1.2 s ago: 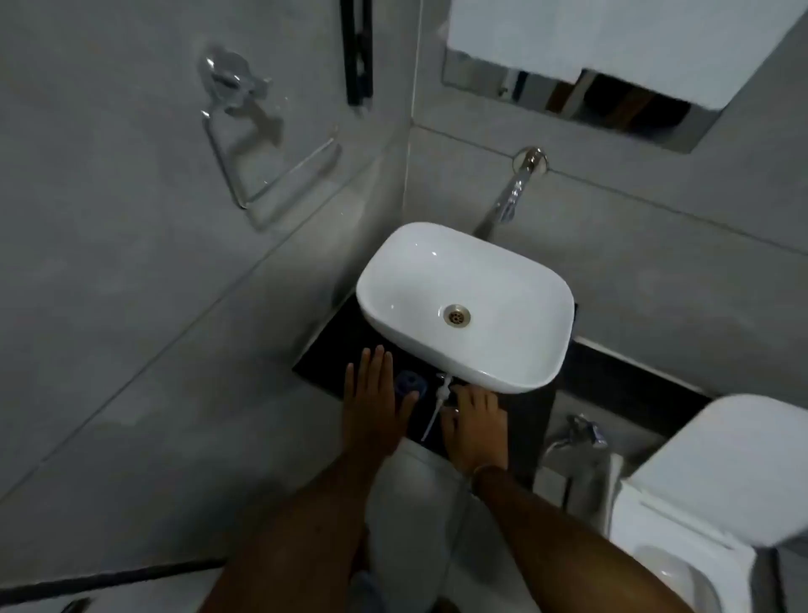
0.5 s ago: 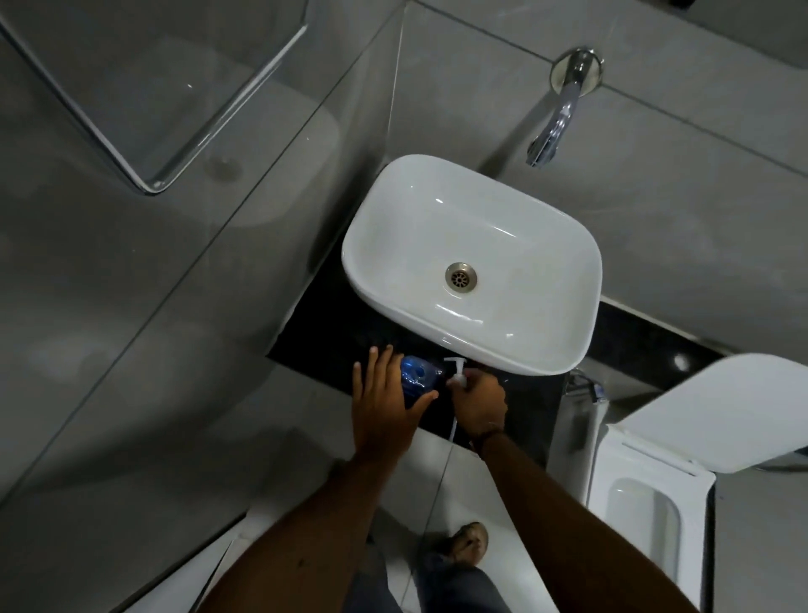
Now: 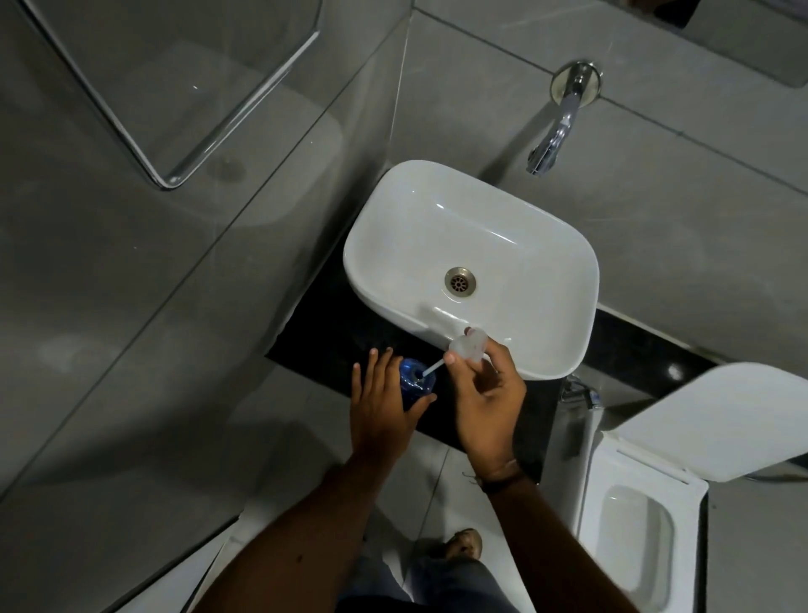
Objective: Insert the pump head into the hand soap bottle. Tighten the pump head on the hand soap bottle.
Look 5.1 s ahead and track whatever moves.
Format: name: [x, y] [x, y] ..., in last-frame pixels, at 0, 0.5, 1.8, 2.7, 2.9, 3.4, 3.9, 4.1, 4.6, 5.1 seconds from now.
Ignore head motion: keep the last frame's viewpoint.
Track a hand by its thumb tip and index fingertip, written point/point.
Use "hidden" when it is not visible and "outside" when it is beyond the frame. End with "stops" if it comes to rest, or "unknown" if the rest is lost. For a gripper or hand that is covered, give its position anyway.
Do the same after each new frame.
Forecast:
blue hand soap bottle: [415, 379] [412, 380] [417, 380] [417, 376] [417, 379] [413, 379] [412, 382] [415, 380] [413, 378] [335, 332]
white pump head with tube: [465, 349] [421, 375] [423, 369] [423, 368] [421, 370] [424, 370] [425, 369] [422, 375] [420, 374] [338, 326]
left hand: [431, 393]/[395, 359] [420, 385]/[395, 360] [414, 387]/[396, 363] [419, 392]/[397, 361] [423, 392]/[395, 361] [422, 383]/[397, 361] [423, 392]/[397, 361] [432, 395]/[399, 363] [429, 391]/[398, 361] [352, 348]/[322, 314]
right hand: [452, 356]/[466, 332] [412, 382]/[417, 359] [397, 403]/[421, 367] [402, 388]/[420, 360] [420, 390]/[424, 341] [408, 369]/[422, 350] [411, 359]/[430, 357] [452, 369]/[440, 378] [434, 379]/[425, 376] [356, 330]/[348, 331]

